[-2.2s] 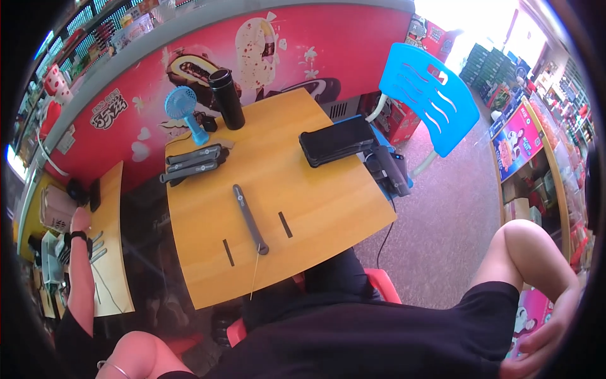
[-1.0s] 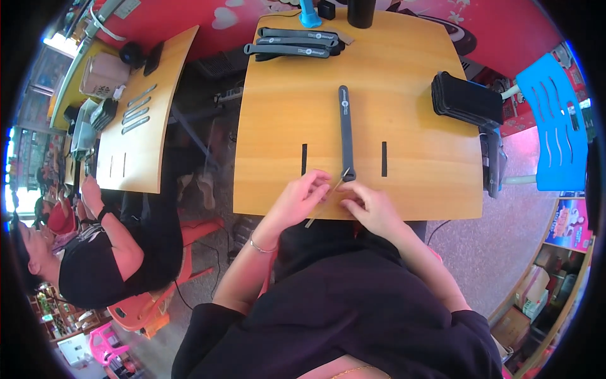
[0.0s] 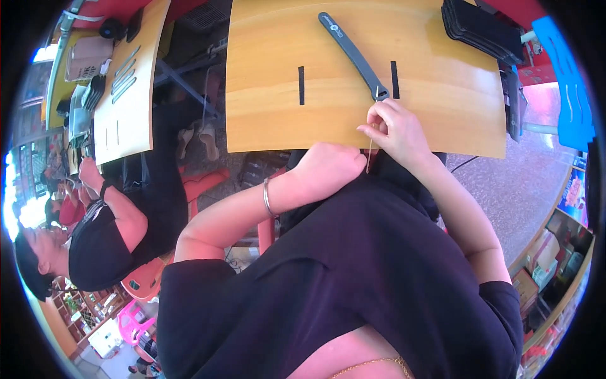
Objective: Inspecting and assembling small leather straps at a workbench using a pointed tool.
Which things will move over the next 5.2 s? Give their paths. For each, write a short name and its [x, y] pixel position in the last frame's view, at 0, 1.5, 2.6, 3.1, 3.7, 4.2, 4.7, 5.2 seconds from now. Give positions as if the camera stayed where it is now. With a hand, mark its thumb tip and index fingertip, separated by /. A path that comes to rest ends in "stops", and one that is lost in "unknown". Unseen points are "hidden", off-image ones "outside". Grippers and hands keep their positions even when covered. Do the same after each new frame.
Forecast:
stack of gray straps: [353, 55] [353, 55] [353, 55] [353, 55] [353, 55] [353, 55] [318, 68] [284, 78]
thin wooden skewer: [370, 140] [382, 126] [382, 126] [382, 126] [382, 126] [390, 122] [386, 106] [377, 100]
left hand: [355, 172]/[350, 167] [384, 366]/[414, 357] outside/[395, 376] [312, 378]/outside [383, 230]/[398, 215] [362, 100]/[362, 85] [371, 86]/[367, 75] [365, 91]/[351, 62]
right hand: [368, 124]/[378, 118] [528, 332]/[501, 350] unknown

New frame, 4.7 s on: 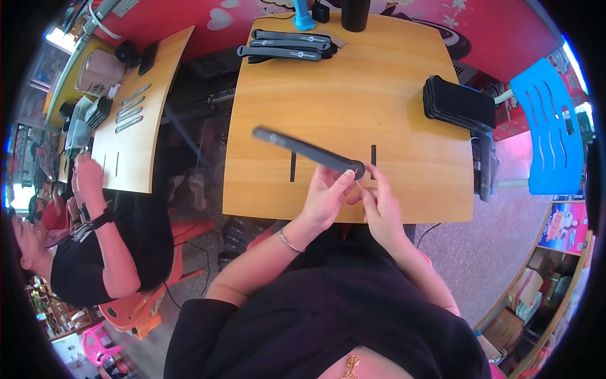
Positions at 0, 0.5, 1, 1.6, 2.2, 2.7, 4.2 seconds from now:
stack of gray straps: [309, 152] [280, 161] [277, 150] [292, 139] [282, 127] [314, 160] [238, 162]
thin wooden skewer: [362, 189] [354, 187] [352, 176] [349, 175] [368, 178] [386, 141] hidden
gray strap with white logo: hidden hidden hidden hidden [283, 127] [341, 155] [394, 88]
left hand: [352, 170]/[350, 159] [346, 176]/[337, 149] [344, 172]/[327, 140] [337, 197]/[334, 158] [307, 160]/[314, 160] [303, 198]/[306, 201] [252, 198]/[265, 194]
right hand: [366, 190]/[368, 164] [360, 188]/[354, 163] [353, 182]/[348, 166] [360, 174]/[352, 165] [360, 192]/[357, 161] [371, 135]/[369, 133] [396, 130]/[397, 118]

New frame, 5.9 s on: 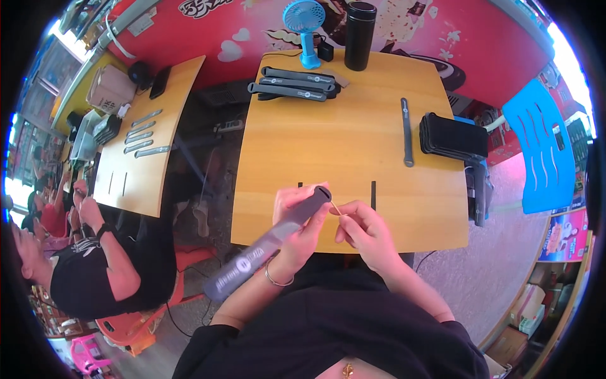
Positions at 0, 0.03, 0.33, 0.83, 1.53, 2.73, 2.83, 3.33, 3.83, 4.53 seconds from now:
stack of gray straps: [273, 241] [273, 243] [291, 256] [280, 231] [281, 165] [269, 185] [278, 193] [340, 193] [313, 199] [271, 213]
thin wooden skewer: [338, 210] [339, 211] [343, 209] [339, 203] [336, 205] [369, 211] [359, 211] [344, 216] [328, 221] hidden
gray strap with white logo: hidden hidden hidden hidden hidden hidden hidden [356, 196] [312, 183] [413, 115]
left hand: [329, 203]/[316, 187] [330, 204]/[317, 188] [334, 203]/[323, 192] [330, 197]/[321, 185] [320, 193]/[310, 183] [321, 211]/[314, 192] [323, 215]/[317, 196] [339, 242]/[341, 218] [324, 214]/[329, 210] [266, 239]/[272, 238]
right hand: [346, 216]/[338, 207] [345, 216]/[337, 209] [349, 210]/[342, 203] [346, 203]/[343, 197] [337, 205]/[335, 194] [360, 218]/[351, 202] [350, 219]/[346, 202] [364, 180]/[363, 181] [330, 220]/[328, 210] [438, 107]/[434, 108]

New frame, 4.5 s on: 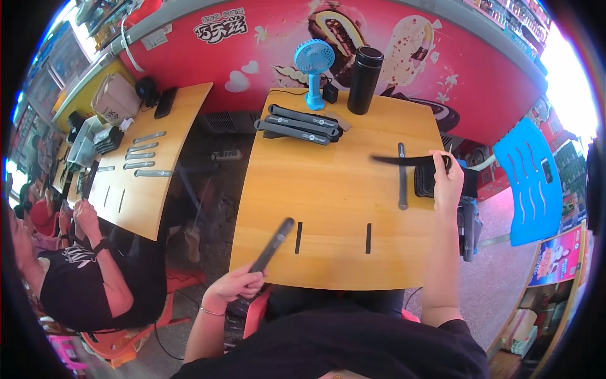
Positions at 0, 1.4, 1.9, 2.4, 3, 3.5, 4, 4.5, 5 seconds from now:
stack of gray straps: [271, 249] [279, 230] [277, 226] [277, 226] [277, 223] [279, 219] [278, 214] [272, 226] [267, 255]
gray strap with white logo: [409, 161] [386, 172] [394, 174] [395, 173] [395, 174] [396, 176] [395, 181] stops
left hand: [264, 273]/[271, 272] [284, 249]/[294, 232] [288, 249]/[294, 230] [293, 255]/[297, 236] [295, 254]/[298, 233] [301, 250]/[303, 229] [317, 238]/[315, 217] [321, 247]/[314, 226] [325, 250]/[315, 232]
right hand: [434, 154]/[430, 154] [395, 199]/[401, 187] [393, 207]/[397, 194] [396, 204]/[400, 193] [398, 205]/[404, 194] [395, 210]/[396, 199] [347, 254]/[339, 234] [343, 256]/[340, 236] [340, 258]/[338, 235]

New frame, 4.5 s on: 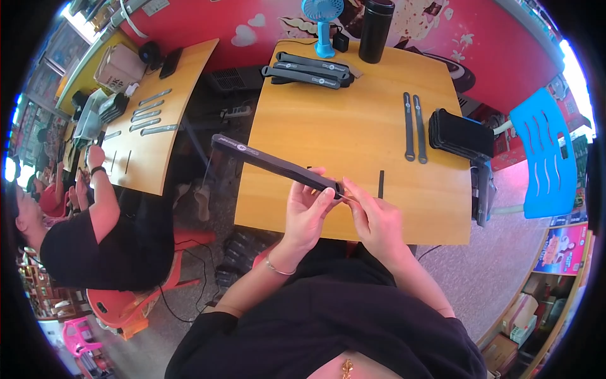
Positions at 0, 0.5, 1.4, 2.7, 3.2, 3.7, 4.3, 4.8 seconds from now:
stack of gray straps: [277, 166] [271, 197] [270, 158] [296, 142] [297, 142] [320, 154] [325, 187] [250, 187]
thin wooden skewer: [349, 199] [344, 199] [345, 188] [341, 190] [340, 194] [347, 194] [407, 141] hidden
gray strap with white logo: hidden hidden hidden hidden [298, 142] [324, 155] [365, 158] [401, 85]
left hand: [330, 189]/[322, 167] [334, 193]/[324, 172] [328, 181]/[309, 160] [332, 198]/[332, 177] [328, 193]/[326, 172] [326, 185]/[332, 175] [307, 216]/[320, 211] [244, 211]/[257, 209]
right hand: [353, 200]/[350, 176] [350, 203]/[348, 176] [343, 188]/[340, 178] [352, 184]/[348, 180] [355, 198]/[347, 185] [344, 200]/[341, 182] [391, 134]/[387, 133] [413, 111]/[414, 105]

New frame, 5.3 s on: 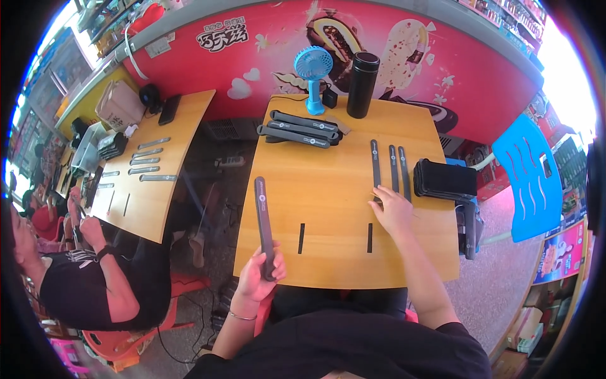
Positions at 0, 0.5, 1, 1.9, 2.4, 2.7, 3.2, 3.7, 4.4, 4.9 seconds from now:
stack of gray straps: [264, 227] [263, 224] [266, 219] [250, 242] [254, 235] [254, 256] [281, 282] [267, 267] [286, 204] [291, 210]
thin wooden skewer: hidden hidden [329, 250] [322, 251] [321, 254] [320, 251] [321, 248] [321, 239] [325, 247] [329, 246]
left hand: [267, 250]/[280, 240] [280, 252]/[286, 234] [298, 241]/[299, 220] [306, 244]/[291, 228] [304, 243]/[291, 228] [311, 244]/[296, 231] [316, 243]/[305, 236] [318, 242]/[297, 235] [321, 245]/[308, 243] [327, 249]/[312, 249]
right hand: [374, 201]/[379, 188] [380, 201]/[385, 189] [339, 250]/[331, 234] [331, 256]/[320, 235] [334, 253]/[319, 238] [328, 252]/[318, 234] [328, 247]/[322, 233] [326, 241]/[323, 231] [334, 246]/[329, 242] [337, 243]/[336, 241]

